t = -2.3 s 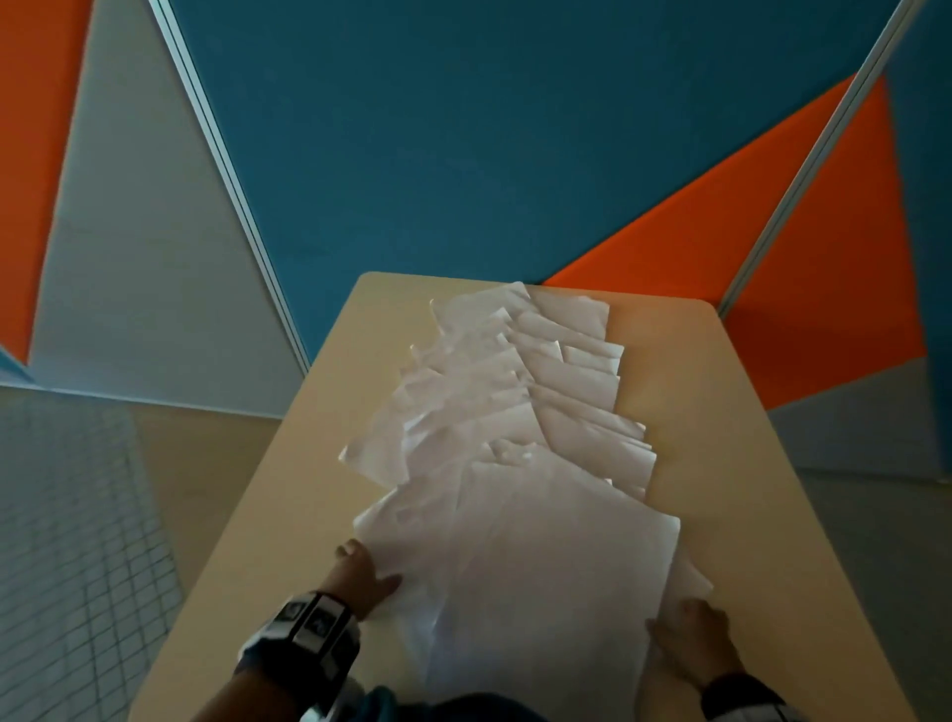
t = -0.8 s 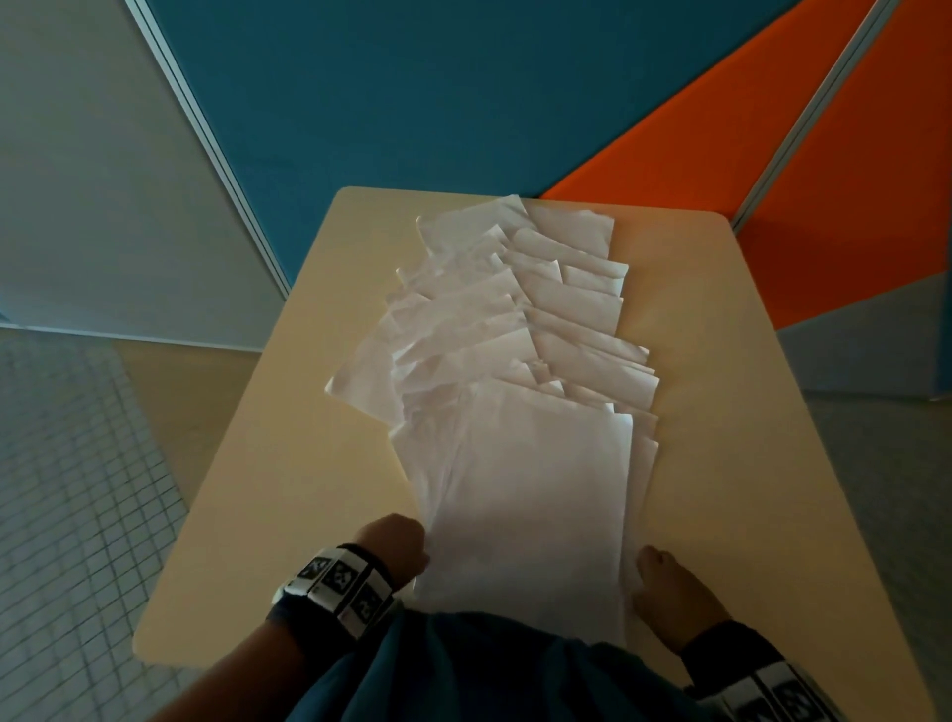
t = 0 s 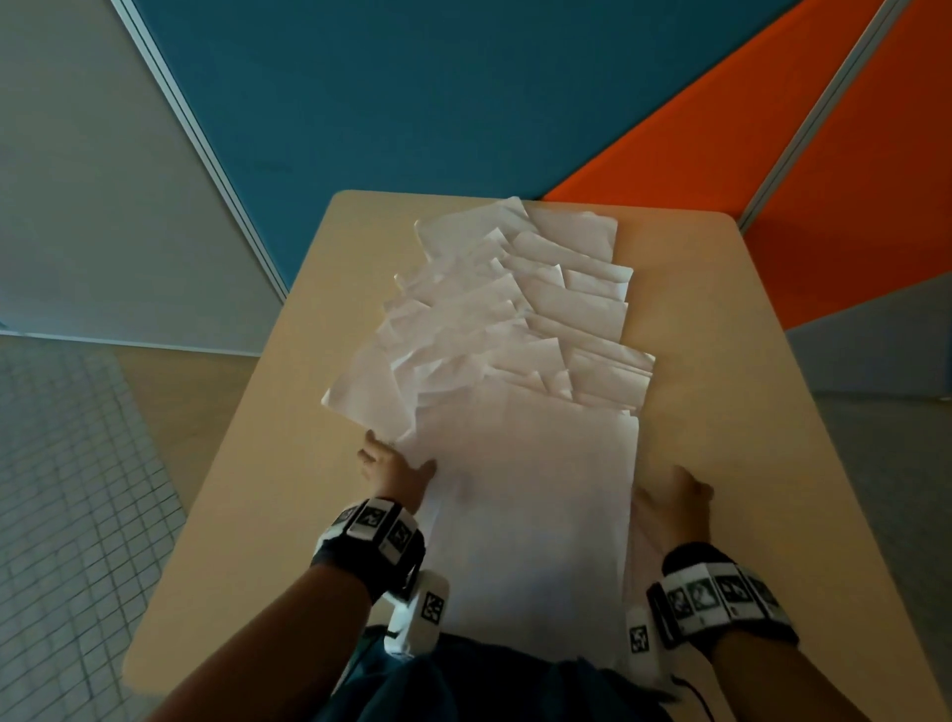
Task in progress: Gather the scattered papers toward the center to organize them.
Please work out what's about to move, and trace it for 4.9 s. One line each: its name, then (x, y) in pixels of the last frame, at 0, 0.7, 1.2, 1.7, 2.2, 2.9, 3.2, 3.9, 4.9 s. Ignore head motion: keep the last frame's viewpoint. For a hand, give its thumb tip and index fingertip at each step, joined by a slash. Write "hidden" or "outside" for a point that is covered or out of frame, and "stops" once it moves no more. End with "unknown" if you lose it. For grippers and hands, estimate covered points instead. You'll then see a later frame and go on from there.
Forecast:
stack of white paper sheets: (518, 417) (516, 402) (510, 405) (515, 391) (515, 386) (517, 380) (515, 387) (507, 385) (510, 365)
left hand: (435, 466)/(372, 439) (469, 464)/(417, 435) (471, 473)/(420, 438) (418, 404)/(369, 395) (436, 373)/(386, 363) (467, 411)/(413, 395) (444, 415)/(396, 399) (447, 360)/(408, 351) (429, 329)/(387, 309)
right hand: (625, 490)/(659, 486) (588, 503)/(626, 472) (583, 519)/(623, 494) (602, 435)/(631, 419) (598, 400)/(626, 397) (586, 453)/(619, 429) (595, 464)/(636, 447) (583, 414)/(613, 404) (604, 346)/(629, 338)

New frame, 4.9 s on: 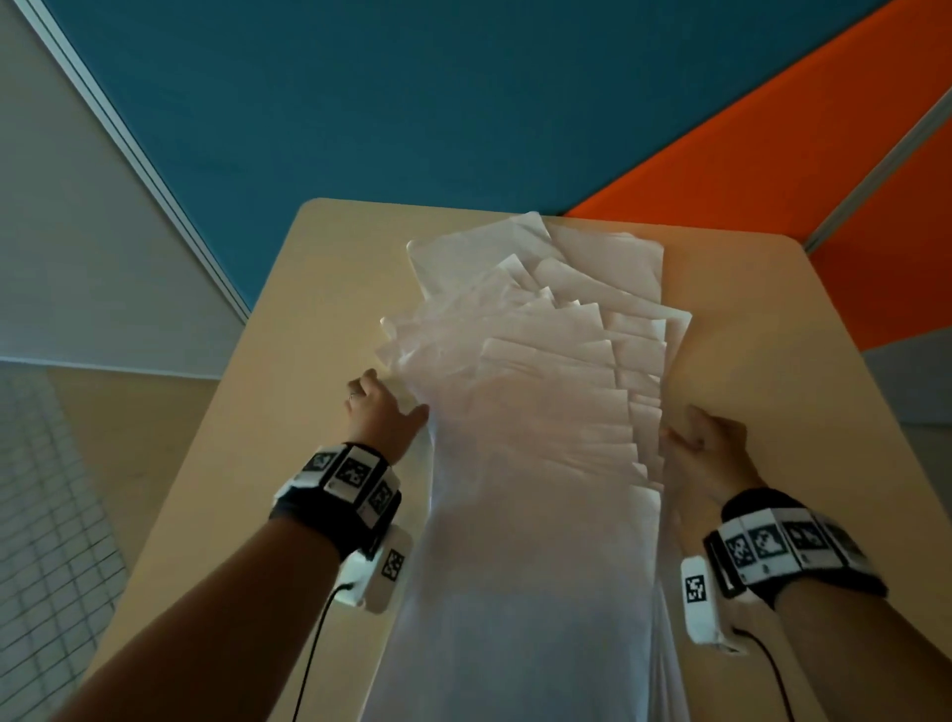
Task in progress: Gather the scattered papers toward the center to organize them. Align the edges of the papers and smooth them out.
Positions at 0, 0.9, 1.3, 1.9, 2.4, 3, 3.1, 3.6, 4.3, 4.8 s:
stack of white paper sheets: (535, 454) (535, 415) (541, 411) (540, 454) (537, 503) (550, 506) (549, 497) (553, 497) (549, 473) (553, 451)
left hand: (427, 410)/(371, 378) (461, 331)/(402, 319) (504, 326)/(456, 316) (446, 432)/(406, 404) (431, 527)/(401, 489) (457, 652)/(422, 558) (449, 635)/(410, 538) outside/(403, 582) outside/(458, 587) (469, 670)/(471, 533)
right hand: (658, 429)/(685, 412) (637, 359)/(651, 364) (617, 351)/(640, 338) (669, 467)/(682, 463) (682, 544)/(694, 543) (632, 683)/(669, 634) (656, 673)/(685, 639) outside/(696, 703) outside/(647, 644) (642, 672)/(615, 582)

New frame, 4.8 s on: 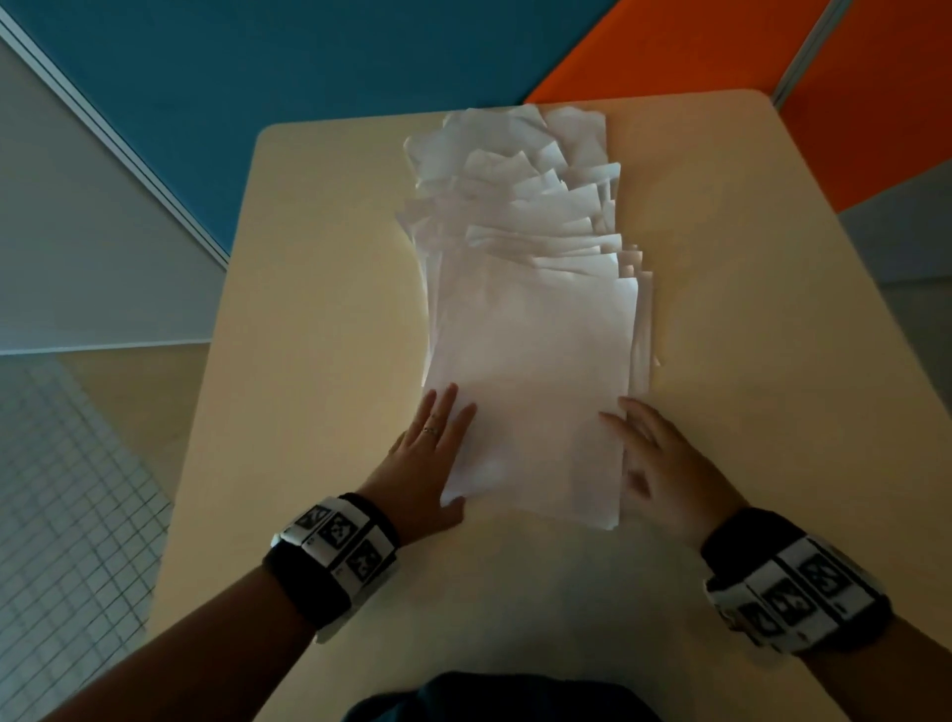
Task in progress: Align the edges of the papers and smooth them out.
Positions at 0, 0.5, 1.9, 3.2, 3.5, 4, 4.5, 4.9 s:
stack of white paper sheets: (528, 316) (528, 291) (523, 257) (509, 375) (513, 368) (514, 336) (511, 329) (506, 395)
left hand: (475, 496)/(465, 398) (478, 456)/(455, 351) (461, 285)/(403, 251) (410, 386)/(370, 366) (458, 316)/(406, 327) (456, 268)/(407, 270) (446, 314)/(404, 295) (431, 391)/(400, 362)
right hand: (626, 487)/(597, 421) (603, 473)/(566, 416) (616, 258)/(633, 237) (632, 383)/(648, 383) (588, 319)/(626, 303) (573, 265)/(604, 254) (594, 337)/(625, 321) (626, 399)/(640, 400)

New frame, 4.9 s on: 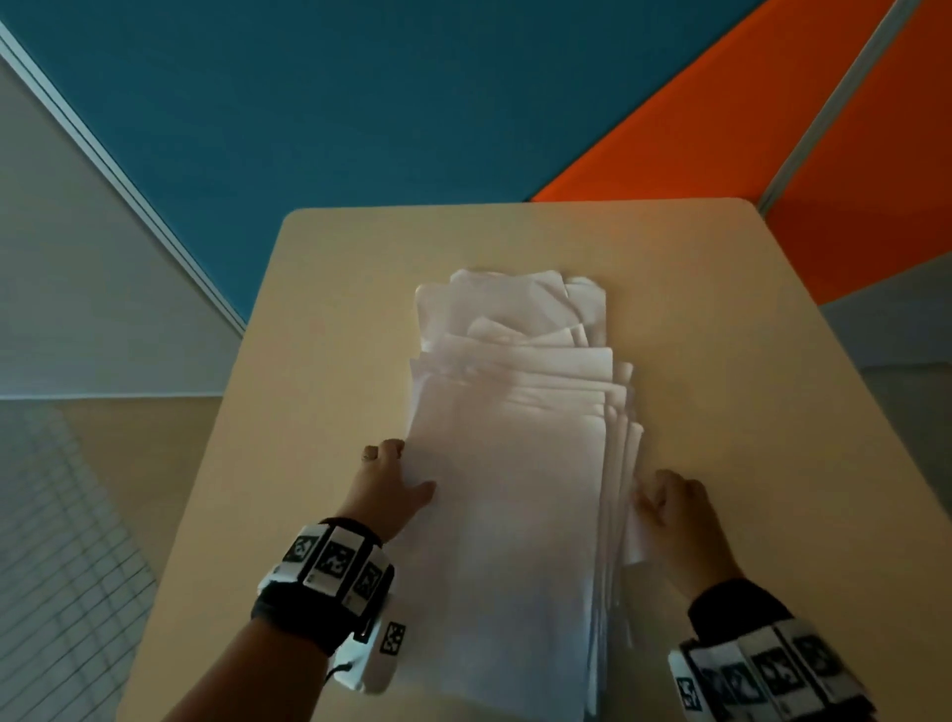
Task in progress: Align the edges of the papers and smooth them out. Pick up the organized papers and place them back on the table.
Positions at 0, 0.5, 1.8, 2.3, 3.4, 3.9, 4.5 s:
stack of white paper sheets: (509, 491) (516, 507) (522, 442) (519, 428) (562, 220) (547, 454) (593, 527)
left hand: (434, 484)/(403, 450) outside/(455, 599) (477, 607)/(479, 500) (461, 397)/(403, 381) (446, 322)/(440, 301) (452, 489)/(445, 478) (474, 577)/(429, 489)
right hand: (630, 502)/(644, 502) outside/(570, 628) (613, 642)/(571, 560) (599, 414)/(636, 392) (647, 348)/(660, 309) (638, 508)/(645, 484) (691, 618)/(709, 495)

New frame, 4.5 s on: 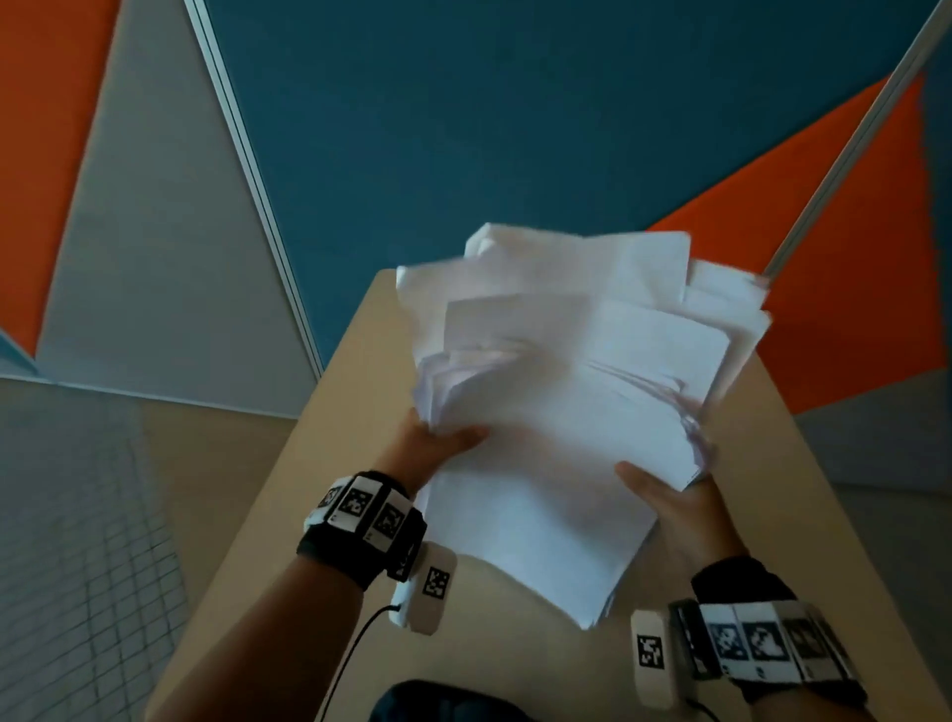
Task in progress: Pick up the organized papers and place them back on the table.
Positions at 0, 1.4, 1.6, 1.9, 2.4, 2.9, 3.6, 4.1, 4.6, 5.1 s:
stack of white paper sheets: (565, 417) (552, 426) (557, 430) (557, 447) (581, 491) (581, 501) (558, 456) (566, 476) (566, 492) (568, 500)
left hand: (498, 431)/(480, 388) (479, 357)/(468, 339) (443, 324)/(447, 341) (527, 329)/(463, 247) (621, 469)/(634, 386) (643, 514)/(656, 392) (483, 408)/(472, 383) (507, 351)/(459, 318) (483, 367)/(476, 384) (482, 390)/(445, 339)
right hand: (611, 462)/(635, 420) (619, 476)/(621, 458) (625, 486)/(622, 471) (611, 479)/(629, 457) (619, 484)/(641, 445) (610, 491)/(639, 458) (625, 467)/(625, 436) (654, 463)/(699, 398) (668, 450)/(681, 429) (680, 447)/(674, 430)

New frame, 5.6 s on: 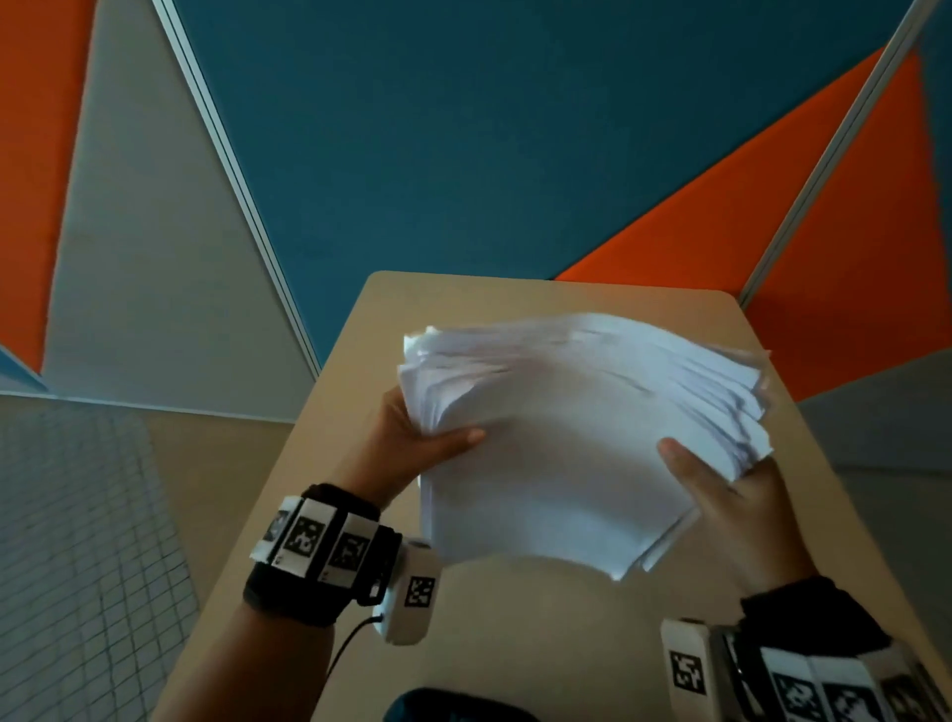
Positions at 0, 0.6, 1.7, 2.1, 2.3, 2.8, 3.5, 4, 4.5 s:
stack of white paper sheets: (573, 444) (557, 477) (558, 481) (560, 487) (563, 479) (562, 488) (556, 449) (533, 417) (526, 423)
left hand: (482, 437)/(478, 386) (511, 438)/(500, 401) (463, 364)/(471, 357) (495, 460)/(493, 416) (498, 454)/(499, 417) (499, 528)/(489, 475) (481, 516)/(474, 510) (476, 451)/(472, 456) (473, 464)/(449, 439)
right hand: (662, 446)/(663, 438) (619, 475)/(631, 456) (642, 434)/(651, 384) (620, 490)/(612, 449) (627, 481)/(627, 436) (604, 559)/(607, 516) (600, 539)/(597, 550) (589, 438)/(601, 440) (572, 464)/(598, 447)

